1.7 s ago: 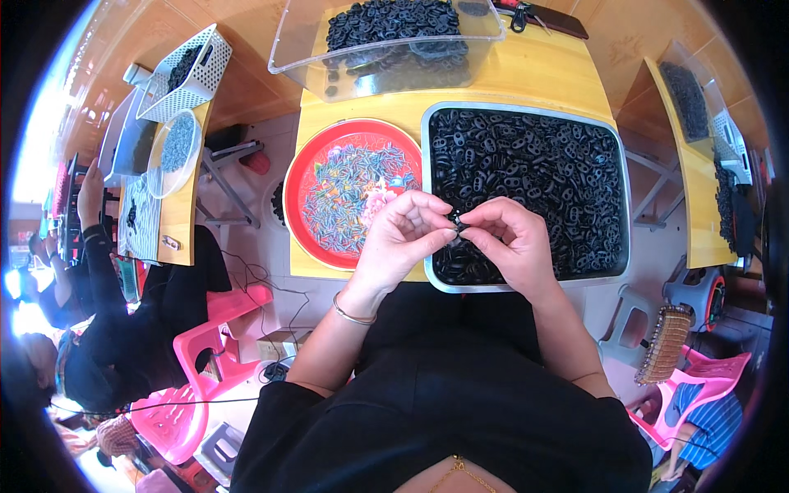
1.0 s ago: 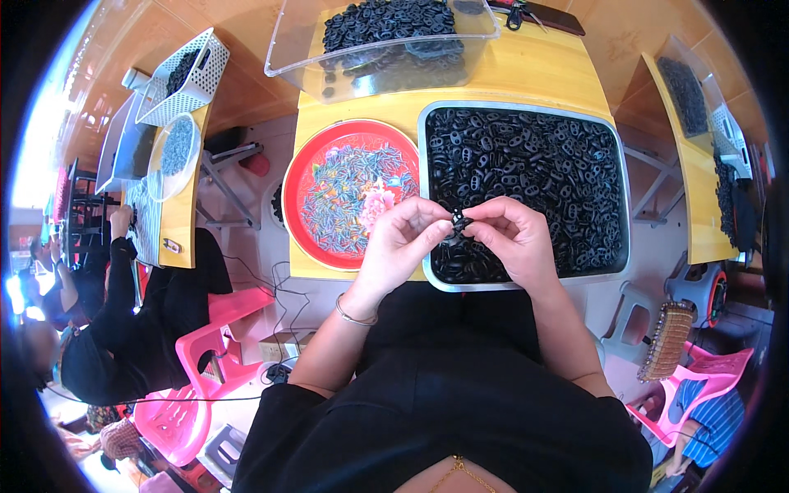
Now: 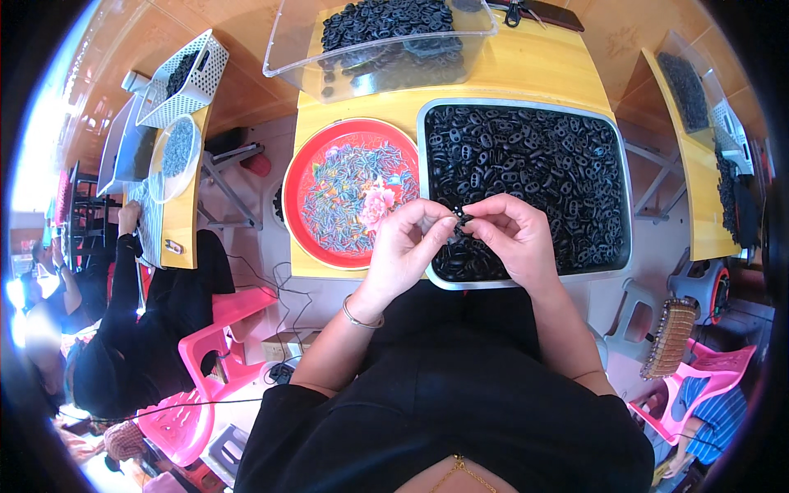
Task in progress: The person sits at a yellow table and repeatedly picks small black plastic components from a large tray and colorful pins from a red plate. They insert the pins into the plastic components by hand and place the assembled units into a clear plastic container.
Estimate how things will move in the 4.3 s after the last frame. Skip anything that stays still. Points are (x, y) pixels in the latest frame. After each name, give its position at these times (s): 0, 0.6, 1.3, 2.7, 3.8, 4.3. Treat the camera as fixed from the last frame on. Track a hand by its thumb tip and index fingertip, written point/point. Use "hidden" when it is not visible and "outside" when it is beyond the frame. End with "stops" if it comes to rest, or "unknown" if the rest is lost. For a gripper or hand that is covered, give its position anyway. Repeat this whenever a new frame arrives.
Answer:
black plastic buckle piece: (462, 218) (474, 213) (511, 215) (477, 230) (467, 257) (462, 256)
black plastic buckle piece: hidden hidden (464, 229) (466, 228) (463, 264) (458, 264)
left hand: (450, 225)/(451, 221) (451, 222)/(453, 213) (457, 233)/(462, 227) (455, 238)/(457, 217) (457, 255)/(459, 209) (455, 257)/(456, 208)
right hand: (472, 225)/(469, 210) (488, 215)/(484, 201) (515, 221)/(512, 206) (480, 236)/(479, 223) (468, 273)/(462, 248) (463, 270)/(456, 249)

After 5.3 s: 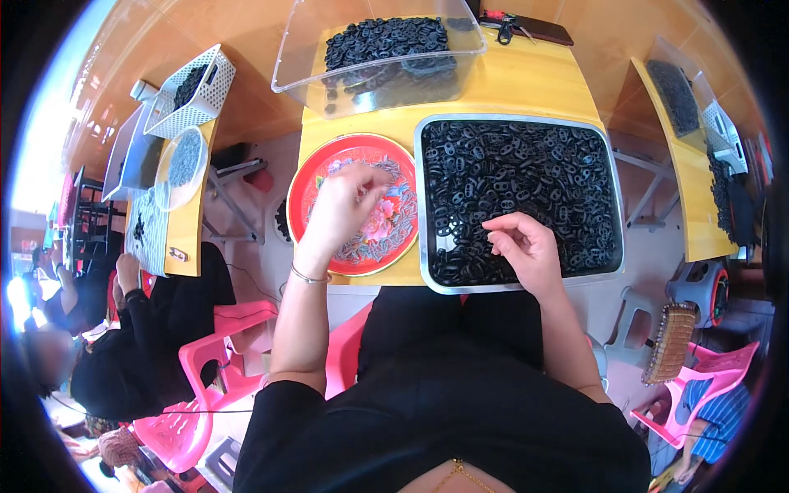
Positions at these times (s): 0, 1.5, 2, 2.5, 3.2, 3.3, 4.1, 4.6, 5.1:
small metal pin: hidden (390, 217) (381, 222) (380, 223) hidden hidden (393, 216) (433, 225) hidden
left hand: (383, 189)/(386, 179) (381, 223)/(380, 221) (377, 227)/(376, 222) (377, 227)/(373, 220) (364, 221)/(362, 223) (363, 221)/(360, 220) (390, 223)/(386, 215) (428, 232)/(428, 225) unknown
right hand: (493, 236)/(488, 226) (481, 235)/(476, 227) (390, 223)/(398, 216) (387, 225)/(391, 219) (392, 226)/(392, 215) (398, 218)/(393, 206) (461, 219)/(457, 215) (454, 228)/(446, 216) (454, 233)/(453, 221)

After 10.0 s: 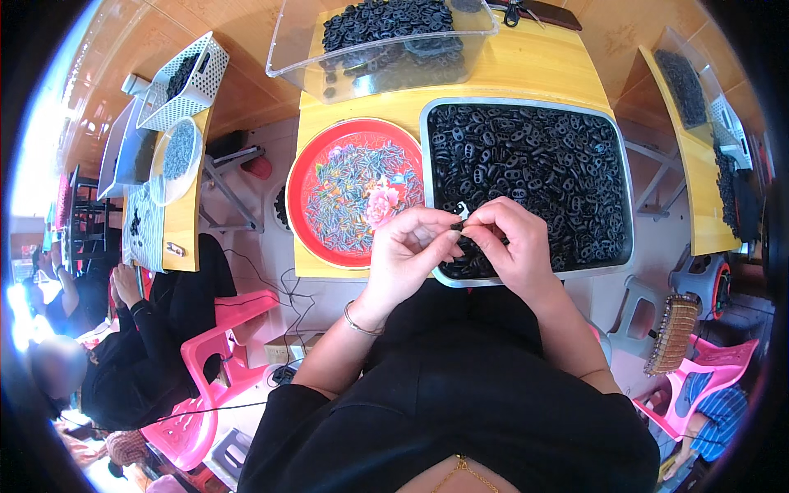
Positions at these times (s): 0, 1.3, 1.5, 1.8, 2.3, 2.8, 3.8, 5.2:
black plastic buckle piece: (459, 227) (541, 199) (536, 199) (534, 199) (534, 198) (534, 198) (535, 203) (507, 211)
left hand: (451, 236)/(454, 218) outside outside outside outside/(299, 466) (302, 185)/(348, 229) (468, 222)/(478, 209) (473, 212)/(474, 200)
right hand: (469, 230)/(474, 223) (547, 198)/(542, 187) stops

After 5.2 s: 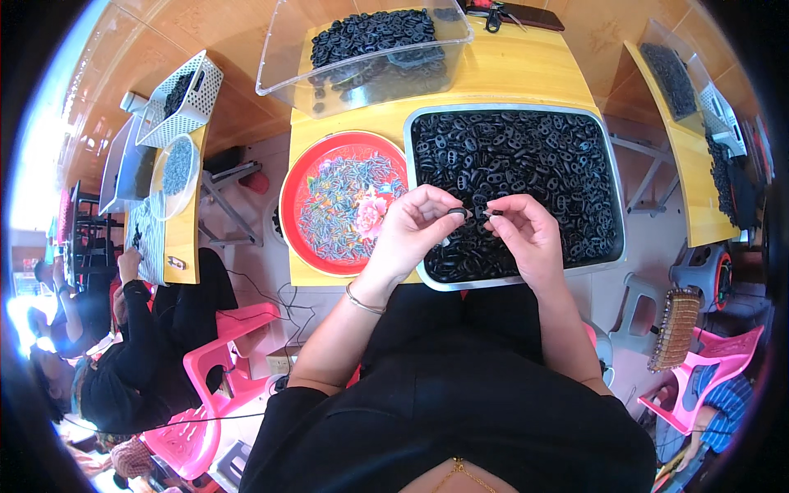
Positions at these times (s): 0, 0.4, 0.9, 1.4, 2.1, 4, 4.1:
black plastic buckle piece: (491, 213) (470, 221) (469, 222) (464, 224) (460, 224) (449, 244) (449, 244)
black plastic buckle piece: (459, 213) (452, 218) (453, 220) (455, 227) (450, 226) (447, 249) (447, 249)
left hand: (457, 216)/(458, 205) (443, 223)/(441, 210) (443, 229)/(442, 210) (445, 237)/(443, 220) (443, 239)/(441, 216) (435, 243)/(434, 206) (435, 243)/(434, 206)
right hand: (495, 221)/(493, 205) (479, 226)/(474, 211) (478, 228)/(474, 212) (471, 232)/(469, 217) (467, 232)/(466, 217) (443, 265)/(437, 234) (443, 266)/(437, 235)

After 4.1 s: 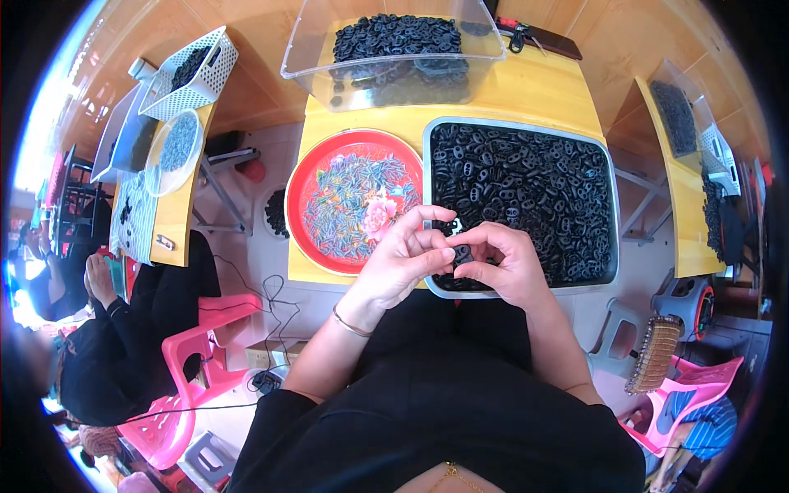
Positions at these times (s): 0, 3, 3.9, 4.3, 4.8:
right hand: (454, 273)/(452, 242) (483, 244)/(484, 241) (486, 250)/(485, 243) (486, 249)/(485, 242) (461, 224)/(459, 222)

